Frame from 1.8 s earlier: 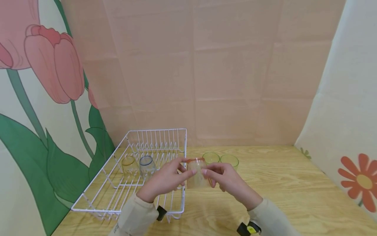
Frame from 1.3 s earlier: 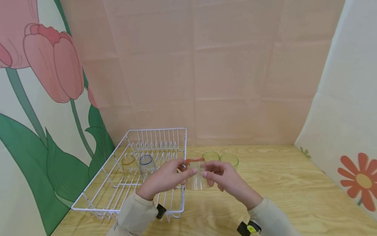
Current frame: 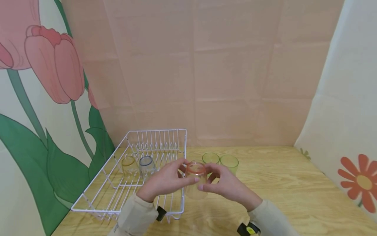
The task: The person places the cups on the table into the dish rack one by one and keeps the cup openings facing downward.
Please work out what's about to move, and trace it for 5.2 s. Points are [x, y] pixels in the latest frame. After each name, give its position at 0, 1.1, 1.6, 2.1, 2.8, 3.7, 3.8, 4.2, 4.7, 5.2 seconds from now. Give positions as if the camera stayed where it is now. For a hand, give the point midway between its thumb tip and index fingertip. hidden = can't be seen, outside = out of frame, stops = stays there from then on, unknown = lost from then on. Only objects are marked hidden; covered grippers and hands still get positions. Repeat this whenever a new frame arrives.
clear pink cup: [196, 178] [195, 180] [172, 158] [168, 160] [167, 165] stops
left hand: [206, 172] [204, 177] [180, 155] [176, 158] [175, 166] [177, 163] [177, 165] [183, 174] [184, 181] [184, 182]
right hand: [207, 179] [207, 184] [208, 184] [208, 184] [209, 185] [219, 178] [224, 176] [235, 166] [246, 160] [246, 162]

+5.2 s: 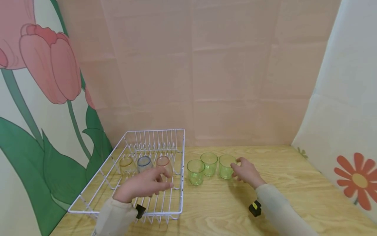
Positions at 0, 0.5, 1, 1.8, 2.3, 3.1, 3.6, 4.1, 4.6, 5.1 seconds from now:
clear green cup: [227, 167] [228, 167] [229, 165] [220, 162] [209, 165] [202, 170] [203, 173] [203, 178] stops
left hand: [183, 182] [184, 182] [183, 174] [188, 170] [197, 160] [205, 164] [207, 166] [209, 169] [205, 166] [206, 168]
right hand: [244, 162] [245, 164] [247, 161] [237, 159] [227, 162] [219, 167] [221, 161] [220, 166] stops

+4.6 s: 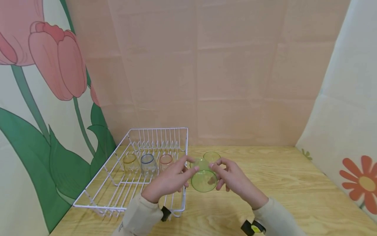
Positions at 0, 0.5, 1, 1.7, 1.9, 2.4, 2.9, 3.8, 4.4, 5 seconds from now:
left hand: [208, 164] [208, 167] [207, 166] [206, 168] [206, 168] [206, 171] [206, 171] [209, 171] [212, 175] [214, 179]
right hand: [220, 167] [221, 166] [219, 167] [218, 167] [218, 167] [216, 167] [214, 171] [211, 180] stops

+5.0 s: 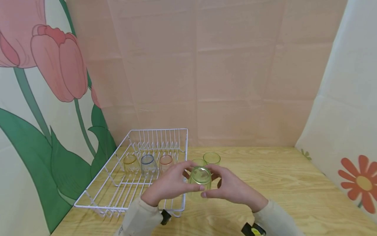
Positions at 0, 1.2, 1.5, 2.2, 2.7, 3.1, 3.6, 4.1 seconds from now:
clear green cup: [200, 181] [137, 167] [127, 175] [126, 179] stops
left hand: [213, 179] [144, 163] [134, 171] [132, 177] [133, 177] [133, 178] [134, 177] [142, 163]
right hand: [209, 181] [210, 181] [211, 181] [211, 184] [212, 183] [219, 176] [227, 161] [227, 161]

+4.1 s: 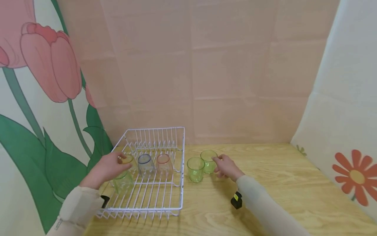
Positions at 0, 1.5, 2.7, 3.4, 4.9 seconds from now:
clear green cup: [209, 162] [212, 155] [202, 167] [200, 172] [200, 178]
left hand: [139, 163] [185, 173] [202, 164] stops
right hand: [224, 159] [229, 154] [220, 163] [217, 167] [216, 163]

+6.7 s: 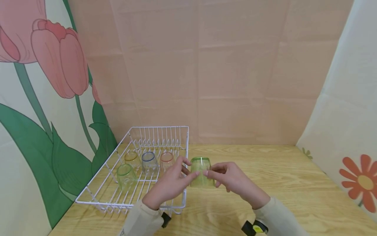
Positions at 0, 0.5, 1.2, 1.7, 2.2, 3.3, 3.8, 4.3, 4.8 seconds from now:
clear green cup: [201, 172] [200, 173] [200, 175] [199, 175] [200, 176] [200, 178] [199, 181] [192, 178] [165, 167]
left hand: [205, 169] [204, 166] [207, 166] [207, 166] [208, 166] [210, 173] [210, 177] [199, 173] [174, 161]
right hand: [215, 171] [214, 171] [213, 174] [213, 176] [212, 175] [211, 181] stops

